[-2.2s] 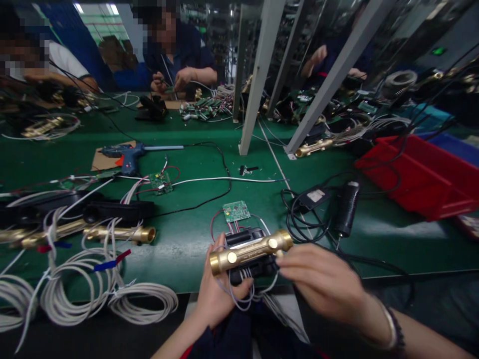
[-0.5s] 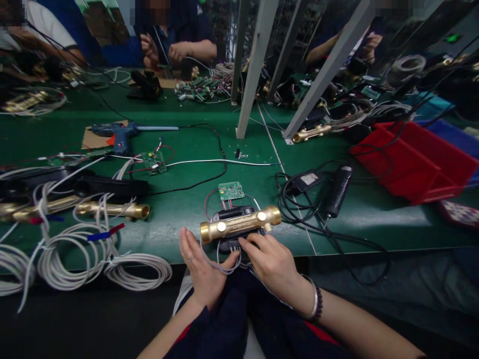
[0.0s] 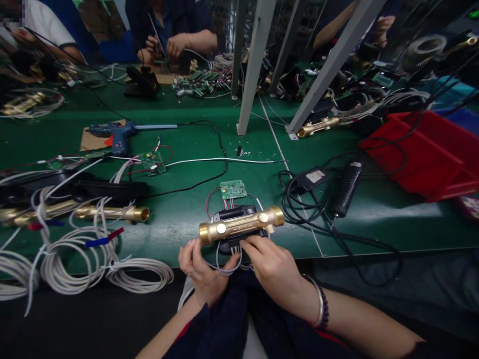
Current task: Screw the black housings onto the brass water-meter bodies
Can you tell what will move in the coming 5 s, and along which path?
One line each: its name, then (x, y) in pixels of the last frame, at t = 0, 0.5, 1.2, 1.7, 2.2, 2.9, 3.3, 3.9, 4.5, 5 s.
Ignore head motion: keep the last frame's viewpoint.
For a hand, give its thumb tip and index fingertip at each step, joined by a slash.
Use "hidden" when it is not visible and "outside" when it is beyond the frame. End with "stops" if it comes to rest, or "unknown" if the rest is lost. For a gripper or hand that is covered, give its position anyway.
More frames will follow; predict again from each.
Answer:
brass water meter with black housing and circuit board: (241, 228) (241, 228) (242, 229) (239, 231) (239, 230) (238, 227) (233, 227) (231, 225) (235, 225) (237, 224)
right hand: (253, 247)/(240, 245) (252, 253)/(240, 247) (255, 251)/(239, 244) (260, 154)/(252, 155) (244, 154)/(246, 153) (253, 259)/(247, 261) (240, 247)/(240, 248) (242, 247)/(241, 248) (247, 249)/(240, 243) (245, 249)/(238, 241)

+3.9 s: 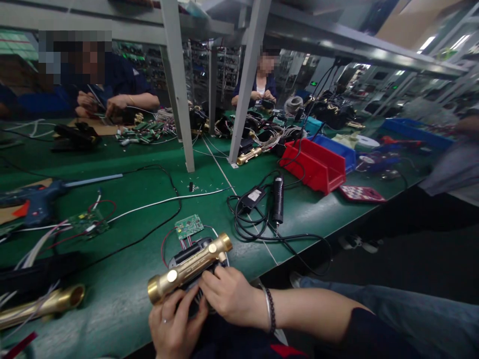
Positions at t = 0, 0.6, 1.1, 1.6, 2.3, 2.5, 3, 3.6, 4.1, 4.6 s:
brass water meter with black housing and circuit board: (191, 269) (195, 267) (198, 265) (200, 266) (201, 266) (197, 270) (194, 270) (205, 267) (206, 266) (199, 269)
black electric screwdriver: (278, 200) (278, 200) (278, 200) (278, 200) (278, 200) (278, 200) (302, 190) (274, 260) (252, 248) hidden
left hand: (196, 290)/(194, 289) (199, 292)/(197, 288) (198, 293)/(197, 289) (200, 293)/(199, 289) (200, 293)/(198, 289) (199, 293)/(198, 289) (198, 291)/(197, 288) (200, 296)/(200, 290) (201, 297)/(200, 291) (197, 300)/(198, 292)
right hand: (203, 290)/(204, 291) (206, 291)/(202, 286) (203, 292)/(200, 285) (205, 293)/(200, 283) (211, 303)/(200, 289) (257, 235)/(250, 226) (294, 191)/(295, 188) (241, 275)/(249, 231) (202, 265)/(207, 242) unknown

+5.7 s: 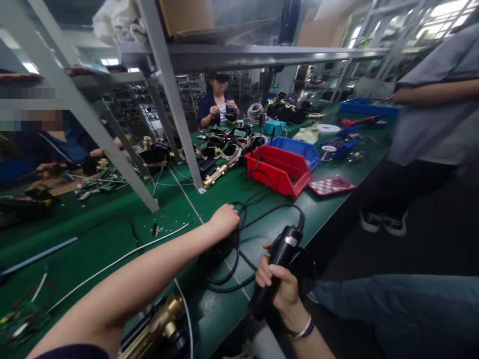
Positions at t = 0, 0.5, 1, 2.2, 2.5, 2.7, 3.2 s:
brass water meter with black housing and circuit board: (153, 329) hidden hidden (158, 345) (161, 343) stops
black electric screwdriver: (275, 267) (278, 246) (274, 260) (235, 317) outside outside outside
black power adapter: (231, 217) (230, 222) (223, 226) (216, 235) stops
left hand: (233, 223)/(233, 227) (234, 217)/(236, 226) (225, 220)/(235, 224) outside outside stops
right hand: (270, 267)/(265, 247) (266, 261)/(257, 243) (262, 264)/(255, 246) (229, 336)/(222, 292) outside outside outside

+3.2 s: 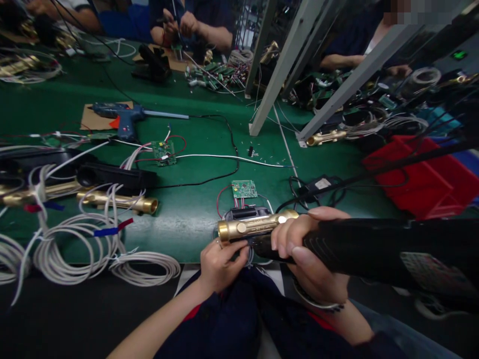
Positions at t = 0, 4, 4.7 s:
brass water meter with black housing and circuit board: (253, 226) (212, 230) (209, 206)
brass water meter with black housing and coiled cable: (118, 192) (108, 207) (110, 203)
left hand: (243, 244)/(246, 243) (178, 210)/(183, 217) (173, 198)/(180, 198)
right hand: (294, 247)/(315, 216) (247, 215)/(240, 199) (224, 192)/(229, 171)

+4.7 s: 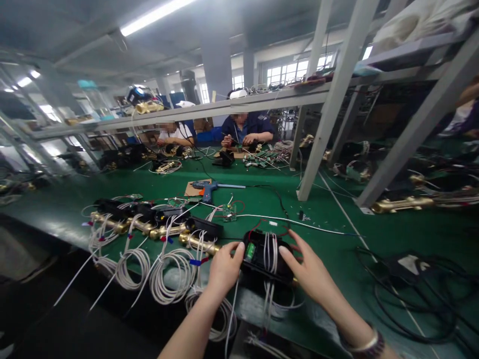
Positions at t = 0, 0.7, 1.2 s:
brass water meter with black housing and circuit board: (266, 261) (255, 247) (255, 247)
left hand: (240, 244)/(243, 246) (156, 233)/(142, 227) (144, 222)/(131, 215)
right hand: (280, 245)/(284, 229) (265, 224)/(264, 226) (224, 240)/(216, 221)

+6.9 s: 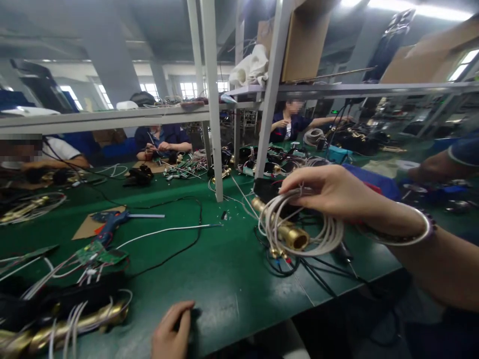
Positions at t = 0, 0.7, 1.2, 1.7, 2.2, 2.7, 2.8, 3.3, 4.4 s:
brass water meter with black housing and circuit board: (278, 214) (228, 295) (229, 299) (222, 285) (216, 288) (214, 256) (218, 255) (221, 258) (222, 268)
left hand: (196, 304)/(198, 302) (204, 284)/(209, 281) (215, 310)/(197, 287) (197, 273)/(202, 268) (212, 291)/(210, 279) (204, 231)/(203, 235) (201, 234)/(200, 232) (210, 246)/(211, 235) (193, 265)/(194, 262)
right hand: (287, 201)/(279, 196) (264, 310)/(255, 312) (239, 259)/(246, 258) (233, 323)/(223, 320) (227, 305)/(217, 295) (215, 316)/(205, 300) (226, 297)/(219, 286) (237, 266)/(230, 262) (236, 261)/(225, 257)

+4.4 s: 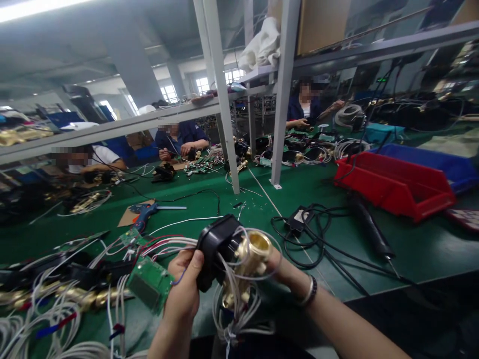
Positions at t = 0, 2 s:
brass water meter with black housing and circuit board: (234, 254) (261, 300)
left hand: (204, 249)/(208, 247) (218, 241)/(227, 240)
right hand: (247, 249)/(237, 245) (271, 306)/(251, 301)

